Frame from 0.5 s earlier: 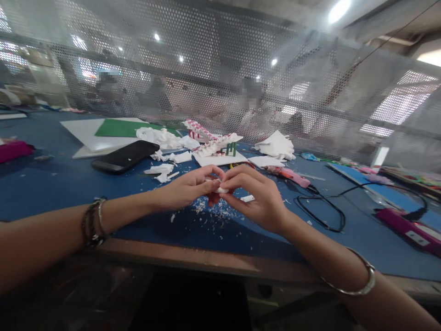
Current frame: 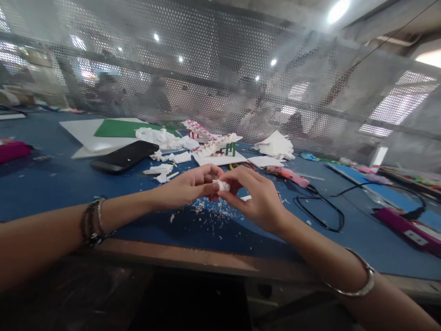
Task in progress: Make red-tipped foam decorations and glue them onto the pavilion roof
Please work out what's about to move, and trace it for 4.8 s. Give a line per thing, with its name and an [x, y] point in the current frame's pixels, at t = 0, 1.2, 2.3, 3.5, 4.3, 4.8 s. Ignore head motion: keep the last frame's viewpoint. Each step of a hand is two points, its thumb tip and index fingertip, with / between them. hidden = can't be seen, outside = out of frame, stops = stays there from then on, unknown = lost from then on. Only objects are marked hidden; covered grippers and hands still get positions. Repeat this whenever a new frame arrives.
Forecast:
small white foam roll: [221, 186] [214, 197] [216, 189] [209, 184] [210, 170] [207, 160]
scissors with yellow and red handles: [238, 165] [238, 165] hidden [236, 168] [253, 161] [258, 155]
left hand: [225, 189]/[222, 184] [224, 194]/[212, 190] [220, 194]/[219, 198] [202, 188]/[198, 194] [211, 174]/[210, 188] [210, 162]/[210, 172]
right hand: [220, 190]/[220, 187] [220, 197]/[218, 200] [222, 193]/[211, 189] [239, 168]/[240, 164] [252, 160]/[252, 155] [265, 165]/[266, 160]

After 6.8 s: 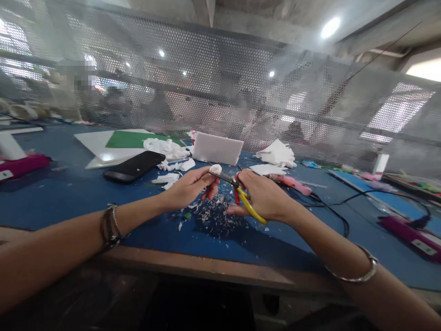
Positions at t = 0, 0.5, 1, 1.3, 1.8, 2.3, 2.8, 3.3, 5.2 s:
small white foam roll: [216, 169] [218, 172] [218, 173] [221, 178] [222, 178] [223, 182] [222, 180] [221, 178] hidden
scissors with yellow and red handles: [239, 188] [241, 190] [241, 193] [242, 194] [238, 195] [239, 196] [237, 195] [238, 195] [261, 168]
left hand: [217, 175]/[215, 185] [221, 178]/[215, 188] [220, 179]/[212, 192] [225, 184]/[214, 196] [223, 185]/[212, 200] [223, 191]/[214, 202] [223, 187]/[213, 202] [221, 190]/[212, 204] [225, 164]/[226, 160]
right hand: [223, 209]/[239, 190] [225, 209]/[241, 191] [226, 207]/[244, 198] [225, 202]/[240, 189] [216, 204]/[241, 199] [220, 205]/[238, 189] [222, 199]/[242, 196] [224, 197]/[243, 197] [255, 162]/[256, 158]

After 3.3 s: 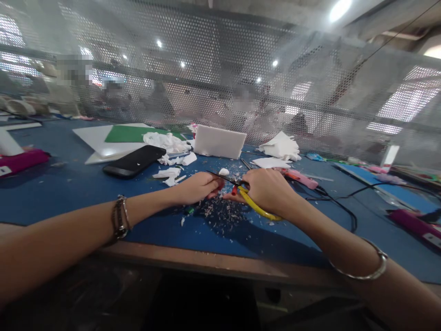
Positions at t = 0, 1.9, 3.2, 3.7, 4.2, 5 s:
small white foam roll: [224, 172] hidden [204, 160] [205, 165] [214, 154] [219, 182]
scissors with yellow and red handles: [242, 189] [265, 161] [259, 145] stops
left hand: [224, 184]/[215, 199] [227, 158]/[229, 153] [207, 159]/[205, 161] [209, 163]/[204, 166] [216, 154]/[215, 156] [219, 185]/[225, 185]
right hand: [228, 192]/[247, 191] [258, 155]/[259, 152] [228, 167]/[226, 163] [244, 159]/[242, 160] [248, 148]/[251, 158] [247, 153]/[249, 162]

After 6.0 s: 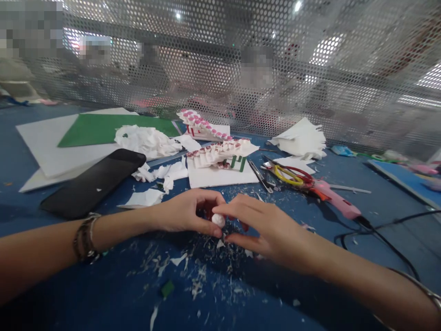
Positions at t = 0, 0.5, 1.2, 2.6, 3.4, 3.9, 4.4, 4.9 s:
small white foam roll: [218, 220] [226, 230] [225, 224] [225, 229] [225, 233] [227, 239] [229, 233] [228, 230]
left hand: [223, 238]/[220, 220] [234, 246]/[225, 239] [239, 235]/[218, 232] [241, 233]/[228, 238] [235, 242]/[228, 242] [229, 257]/[231, 247] [232, 248]/[235, 240] [230, 243]/[234, 238]
right hand: [227, 238]/[214, 220] [227, 236]/[217, 233] [222, 240]/[218, 231] [270, 168]/[275, 180] [279, 161]/[282, 181] [321, 148]/[320, 177] [291, 221]/[304, 232] [292, 229]/[288, 241]

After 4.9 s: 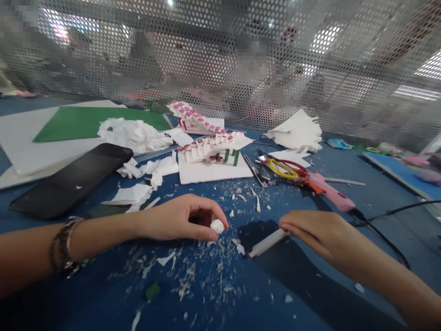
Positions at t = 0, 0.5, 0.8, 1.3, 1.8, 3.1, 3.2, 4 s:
white marker with red tip: [269, 243] [267, 241] [278, 203] [254, 230] [251, 227] stops
left hand: [219, 240]/[223, 235] [218, 239]/[228, 233] [220, 238]/[222, 231] [220, 234]/[208, 226] [219, 232]/[208, 225] [218, 230]/[212, 225] [218, 231]/[213, 226] [218, 231]/[219, 229]
right hand: [285, 223]/[281, 235] [280, 235]/[271, 235] [285, 215]/[279, 214] [273, 244]/[259, 229] [272, 239]/[256, 230] [278, 238]/[258, 230] stops

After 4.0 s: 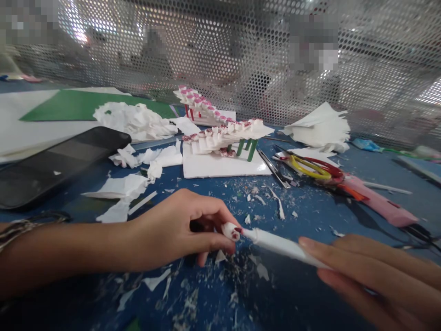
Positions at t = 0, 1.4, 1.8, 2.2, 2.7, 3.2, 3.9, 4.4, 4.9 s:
white marker with red tip: [289, 249] [286, 246] [289, 249] [283, 253] [284, 250] [292, 248] [290, 250] [296, 242] [295, 244]
left hand: [234, 246]/[234, 242] [237, 244]/[220, 229] [235, 247]/[218, 232] [236, 245]/[220, 232] [236, 242]/[224, 234] [235, 237]/[229, 240] [237, 235]/[231, 243] [235, 231]/[236, 242] [235, 235]/[243, 240]
right hand: [332, 271]/[295, 251] [326, 268]/[289, 248] [329, 272]/[291, 250] [326, 271]/[287, 249] [331, 272]/[293, 250] [333, 264]/[296, 245] [339, 269]/[301, 250] [343, 269]/[305, 248] [339, 266]/[302, 247]

